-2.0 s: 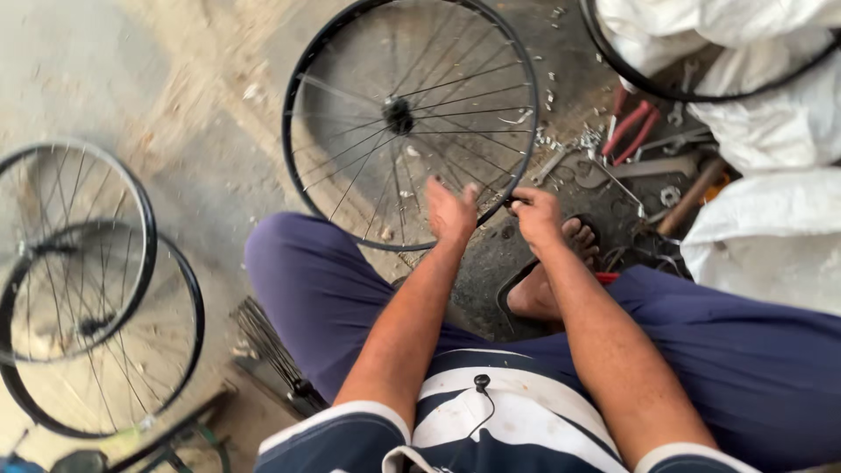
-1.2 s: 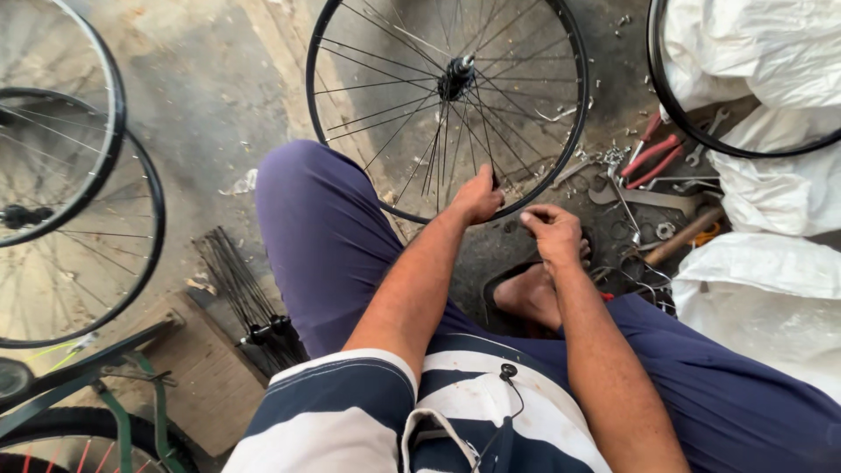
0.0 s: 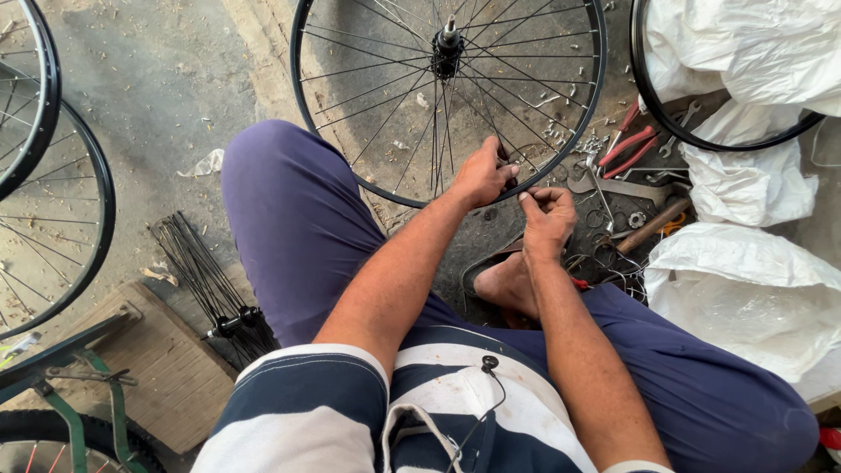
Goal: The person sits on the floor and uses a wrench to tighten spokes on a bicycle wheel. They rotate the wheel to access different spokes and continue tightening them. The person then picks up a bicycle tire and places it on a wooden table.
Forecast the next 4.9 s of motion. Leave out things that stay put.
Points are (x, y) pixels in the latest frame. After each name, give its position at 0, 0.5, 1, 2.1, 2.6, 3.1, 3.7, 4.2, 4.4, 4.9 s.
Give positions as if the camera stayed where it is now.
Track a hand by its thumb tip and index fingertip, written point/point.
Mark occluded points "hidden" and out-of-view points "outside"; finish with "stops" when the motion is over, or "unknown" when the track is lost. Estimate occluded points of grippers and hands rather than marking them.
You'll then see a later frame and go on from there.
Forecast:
black spoked bicycle wheel: (448, 54) (447, 55) (446, 55) (449, 56) (449, 59) (446, 60) (447, 64) (449, 73) (441, 81) (405, 91)
left hand: (515, 168)/(501, 157) (514, 170)/(500, 161) (516, 176)/(503, 156) (516, 173)/(498, 150) (515, 174)/(496, 152) (511, 178)/(492, 158) (515, 177)/(494, 156) (452, 90)/(441, 64) (449, 90)/(439, 73) (422, 93)/(410, 95)
right hand: (522, 195)/(538, 194) (518, 195)/(532, 197) (514, 191)/(519, 186) (509, 188)/(514, 178) (507, 192)/(514, 182) (504, 197)/(511, 187) (509, 188)/(518, 184) (506, 183)/(528, 178) (498, 170)/(529, 170) (494, 110)/(524, 102)

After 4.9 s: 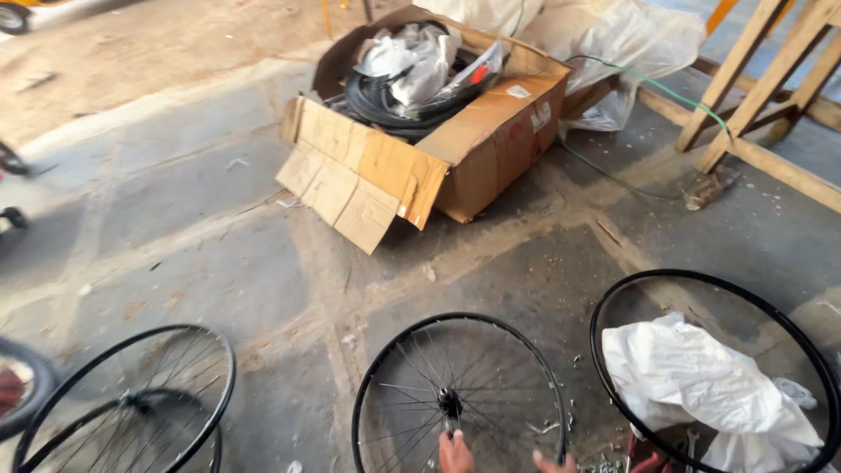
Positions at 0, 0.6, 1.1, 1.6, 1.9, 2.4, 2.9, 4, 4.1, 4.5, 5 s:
black spoked bicycle wheel: (453, 411) (438, 405) (461, 413) (480, 413) (481, 409) (480, 414) (470, 410) (454, 412) stops
left hand: (466, 413)/(457, 414) (448, 430)/(454, 440) (471, 443)/(476, 447) (507, 459)/(500, 454) (496, 463)/(498, 458) outside/(486, 472) (454, 471)/(448, 460) (479, 471)/(470, 466) outside/(471, 469) (478, 470)/(479, 459) (494, 455)/(487, 454)
right hand: (527, 427)/(555, 421) (531, 434)/(536, 419) (557, 430)/(580, 408) (488, 445)/(495, 436) (497, 445)/(500, 433) (478, 430)/(481, 433) outside/(499, 469) outside outside/(512, 472) outside outside

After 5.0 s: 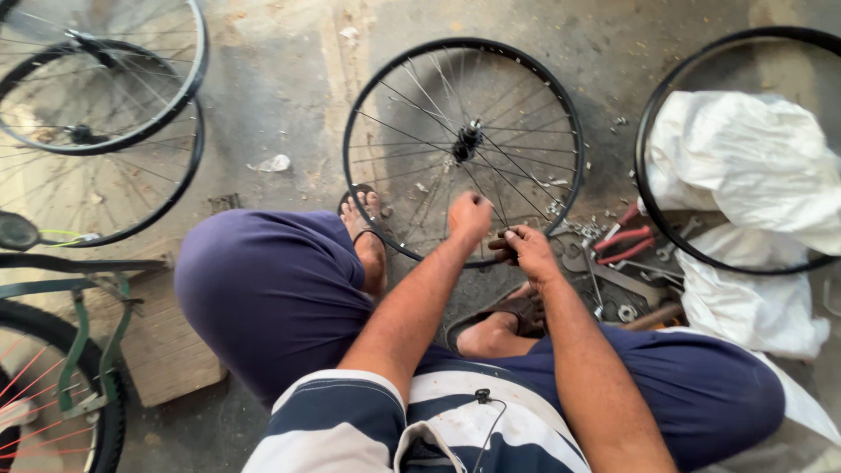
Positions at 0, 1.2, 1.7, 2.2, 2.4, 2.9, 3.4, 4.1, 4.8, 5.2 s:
black spoked bicycle wheel: (465, 147) (456, 142) (466, 151) (477, 146) (480, 148) (483, 147) (479, 140) stops
left hand: (491, 196)/(483, 195) (526, 236)/(512, 226) (536, 239)/(525, 231) (550, 229)/(539, 224) (554, 230)/(541, 226) (559, 229)/(547, 223) (557, 238)/(560, 229) (563, 230)/(571, 219) (564, 229)/(571, 220) (559, 231)/(558, 231)
right hand: (505, 231)/(497, 234) (596, 209)/(603, 204) (604, 212)/(604, 208) (571, 250)/(585, 243) (575, 256)/(590, 249) (579, 252)/(589, 245) (572, 246)/(575, 238) stops

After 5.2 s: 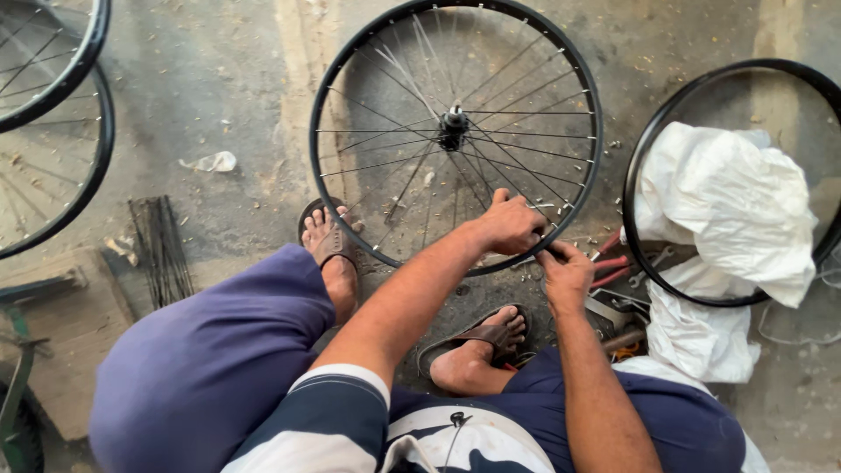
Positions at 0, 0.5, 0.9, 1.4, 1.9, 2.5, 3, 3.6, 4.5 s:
black spoked bicycle wheel: (455, 131) (449, 129) (447, 130) (446, 118) (450, 128) (461, 141) (473, 133) stops
left hand: (535, 242)/(533, 240) (531, 238)/(523, 236) (529, 240)/(523, 237) (487, 215)/(472, 202) (507, 239)/(496, 226) (528, 249)/(516, 237) (548, 239)/(536, 226) (550, 239)/(537, 226) (544, 244)/(523, 221)
right hand: (538, 251)/(542, 241) (533, 250)/(536, 241) (530, 250)/(533, 242) (517, 230)/(533, 220) (561, 216)/(565, 208) (564, 214)/(570, 214) (584, 274)/(587, 264) (558, 264)/(575, 262) (548, 261)/(551, 254)

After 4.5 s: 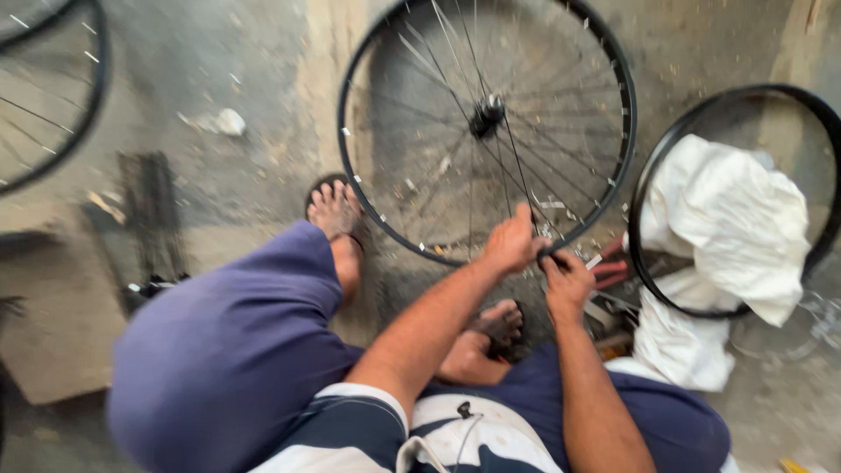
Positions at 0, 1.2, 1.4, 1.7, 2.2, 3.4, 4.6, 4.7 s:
black spoked bicycle wheel: (488, 121) (469, 109) (466, 108) (463, 107) (464, 109) (468, 109) (458, 152) (458, 150)
left hand: (545, 242)/(527, 218) (516, 218)/(520, 213) (511, 216)/(513, 213) (511, 216)/(513, 212) (513, 215)/(511, 214) (520, 227)/(519, 221) (524, 234)/(517, 231) (524, 233)/(514, 228)
right hand: (546, 260)/(550, 253) (521, 221)/(528, 216) (517, 224)/(523, 219) (513, 220)/(520, 219) (510, 225)/(518, 221) (511, 236)/(524, 230) (530, 250)/(531, 240) (530, 251)/(530, 241)

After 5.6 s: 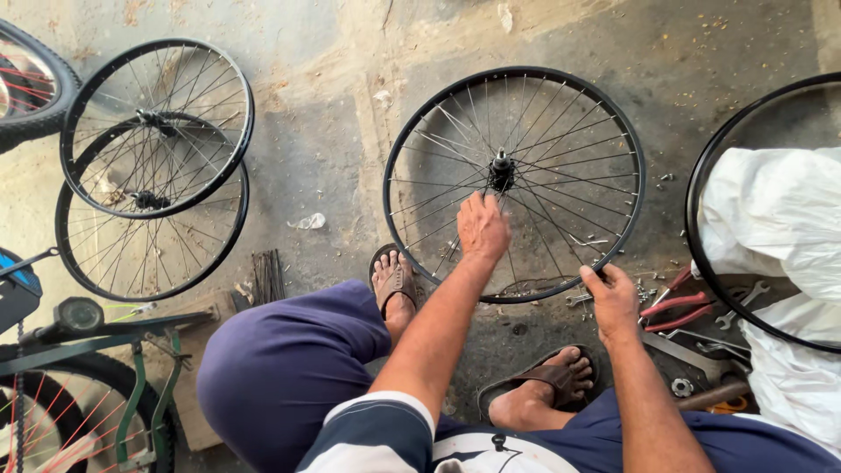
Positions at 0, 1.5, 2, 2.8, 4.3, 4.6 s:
black spoked bicycle wheel: (507, 177) (494, 178) (493, 173) (494, 190) (516, 198) (510, 200)
left hand: (506, 213)/(492, 201) (490, 201)/(498, 206) (489, 244)/(482, 230) (538, 290)/(529, 289) (619, 269)/(592, 256) (613, 263)/(591, 260)
right hand: (585, 271)/(588, 265) (551, 251)/(606, 211) (557, 248)/(607, 208) (575, 285)/(606, 243) (650, 295)/(657, 284) (630, 312)/(639, 297)

